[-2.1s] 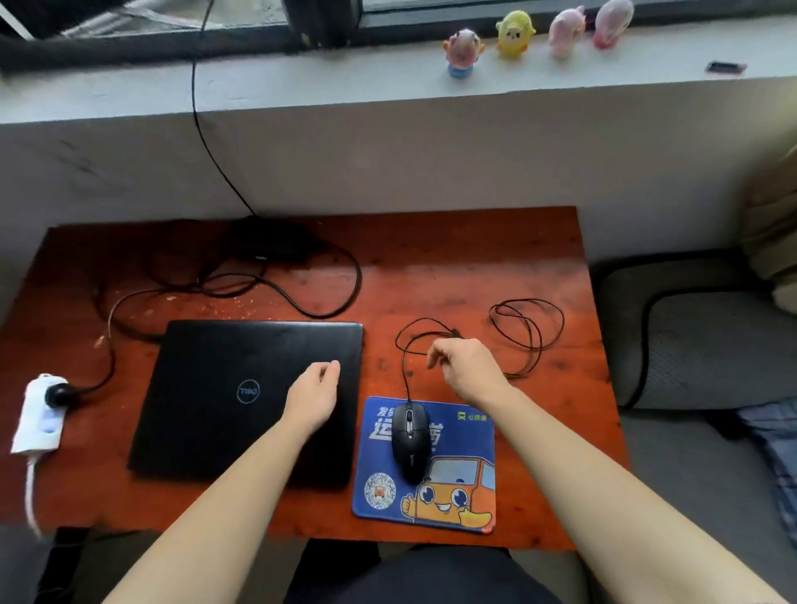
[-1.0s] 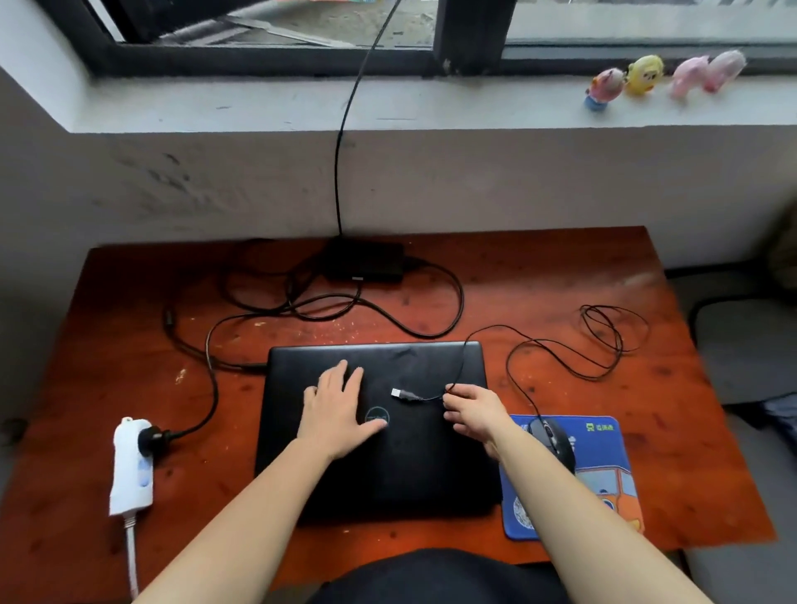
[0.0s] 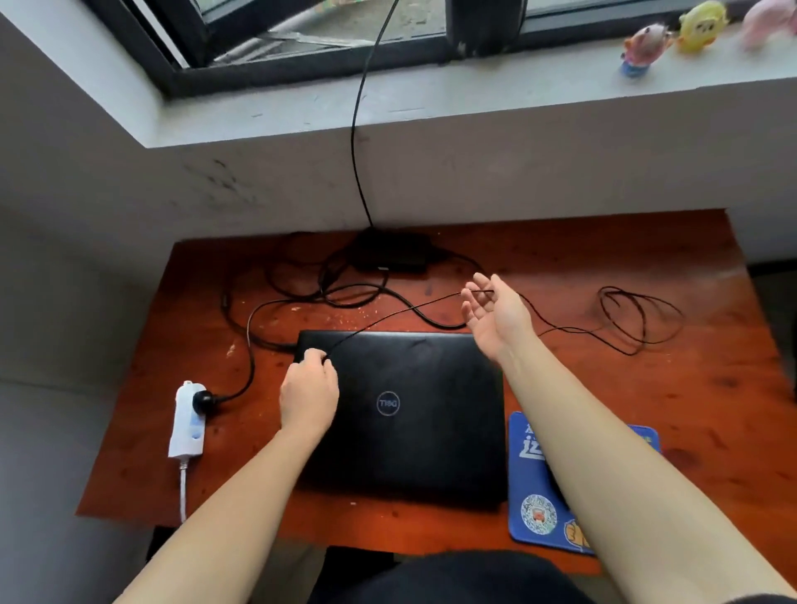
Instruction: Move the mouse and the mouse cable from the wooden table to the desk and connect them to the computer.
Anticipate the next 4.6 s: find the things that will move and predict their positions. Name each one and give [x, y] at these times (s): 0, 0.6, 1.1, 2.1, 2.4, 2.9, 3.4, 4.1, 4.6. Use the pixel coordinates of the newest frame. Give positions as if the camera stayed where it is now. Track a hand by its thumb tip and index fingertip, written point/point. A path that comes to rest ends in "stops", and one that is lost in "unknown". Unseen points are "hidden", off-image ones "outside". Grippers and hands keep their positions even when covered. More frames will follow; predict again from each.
thin black USB mouse cable: [479, 291] [344, 327] [319, 314] [334, 334] [331, 334] [334, 332] [335, 332] [325, 337] [325, 337]
left hand: [323, 361]/[320, 358] [242, 395]/[246, 390] [256, 392]/[257, 392] [270, 397]/[275, 386] [270, 396]/[277, 386] [274, 395]/[280, 386] [276, 396]/[282, 386] [257, 397]/[268, 382] outside
right hand: [491, 279]/[472, 279] [344, 326]/[338, 331] [322, 310]/[315, 329] [318, 375]/[318, 365] [318, 375]/[318, 366] [316, 375]/[318, 366] [316, 376]/[318, 367] [319, 376]/[324, 366] [211, 262]/[227, 211]

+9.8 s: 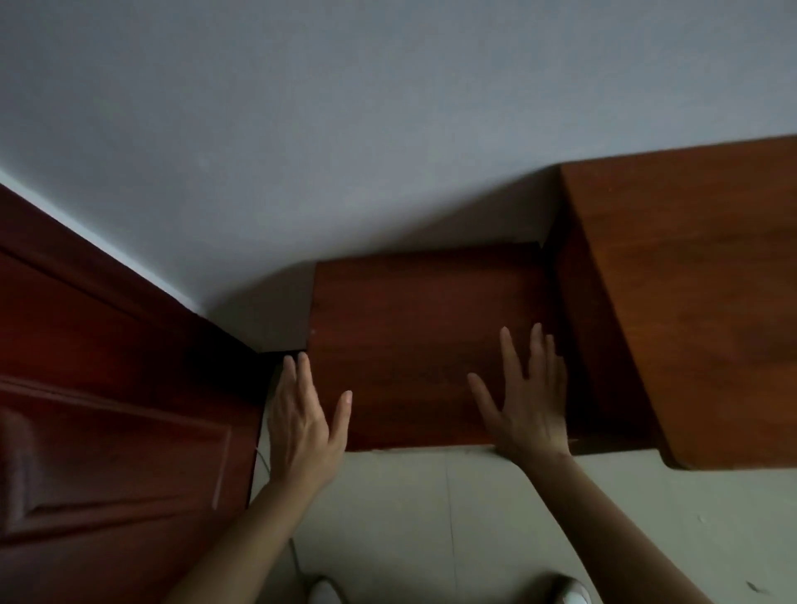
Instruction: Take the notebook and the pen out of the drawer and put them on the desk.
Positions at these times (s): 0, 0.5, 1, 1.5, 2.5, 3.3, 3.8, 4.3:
wooden drawer: hidden [429, 455] [428, 456] [437, 470] [427, 495] stops
gray ring-binder notebook: hidden hidden hidden [431, 453] [436, 466] [429, 505] [427, 484] [417, 372]
left hand: [348, 395]/[302, 356] [337, 448]/[327, 438] [352, 462]/[338, 446] [350, 493]/[326, 475] [388, 458]/[379, 444] [388, 507]/[352, 500] [383, 502]/[336, 467] [387, 420]/[360, 381]
right hand: [474, 374]/[511, 327] [493, 447]/[574, 427] [497, 456]/[549, 431] [517, 502]/[557, 480] [492, 465]/[507, 449] [486, 520]/[510, 523] [485, 526]/[512, 521] [473, 447]/[503, 401]

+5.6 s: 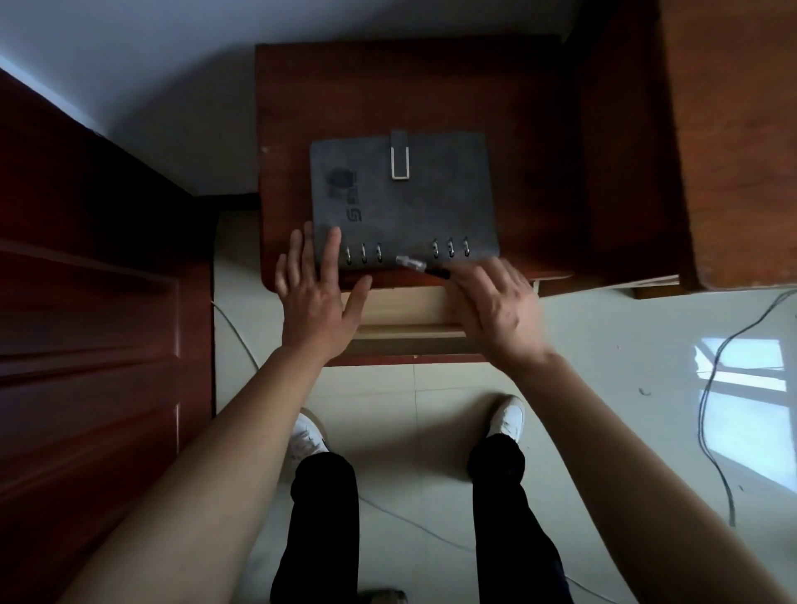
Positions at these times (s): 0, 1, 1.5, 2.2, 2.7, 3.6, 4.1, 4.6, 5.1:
wooden drawer: [408, 328] [408, 328] [421, 325] [418, 291] [414, 296] [414, 296] [414, 296] [414, 296] hidden
gray ring-binder notebook: [403, 203] [403, 203] [403, 203] [403, 203] [403, 203] [393, 266] [404, 276] outside hidden
black and clear pen: [438, 270] [429, 211] [429, 211] [429, 211] [429, 211] [418, 236] [477, 186] hidden hidden
left hand: [365, 275]/[331, 229] [377, 350]/[340, 324] [343, 348]/[347, 356] [372, 311]/[358, 293] [367, 248]/[367, 278] [384, 293]/[394, 290] [369, 288]/[376, 255] unknown
right hand: [455, 277]/[452, 265] [475, 346]/[545, 338] [479, 342]/[477, 340] [475, 305]/[481, 290] [422, 237]/[456, 163] [422, 245]/[427, 209] [478, 214]/[485, 155] unknown

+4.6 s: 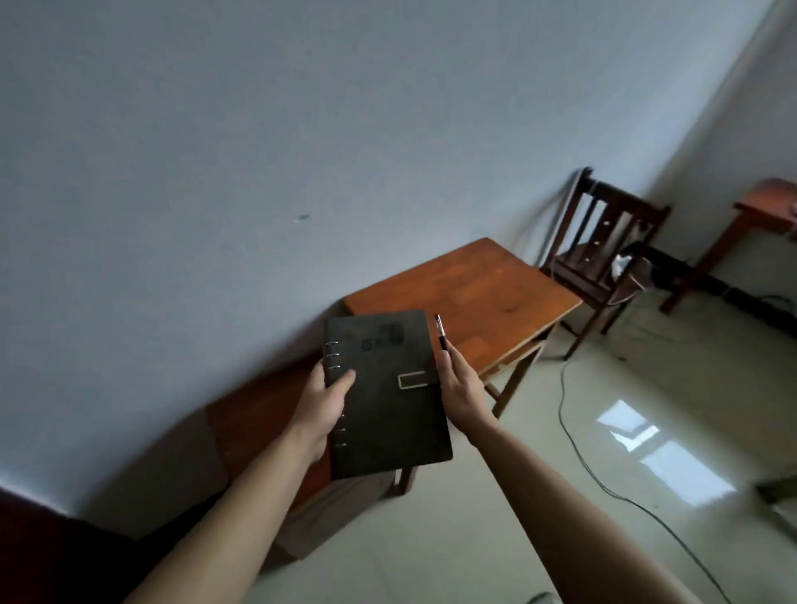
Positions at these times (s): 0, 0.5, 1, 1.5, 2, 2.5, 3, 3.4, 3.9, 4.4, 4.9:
gray ring-binder notebook: [386, 392] [605, 387] [720, 375] [789, 317] outside outside outside outside outside outside outside
black and clear pen: [445, 342] [677, 371] [795, 387] outside outside outside outside outside outside outside outside
left hand: [352, 373]/[353, 361] [550, 315]/[568, 341] [687, 301]/[688, 335] [774, 252]/[776, 282] outside outside outside outside outside outside outside
right hand: [441, 348]/[437, 338] [679, 364]/[643, 369] outside/[759, 370] outside outside outside outside outside outside outside outside

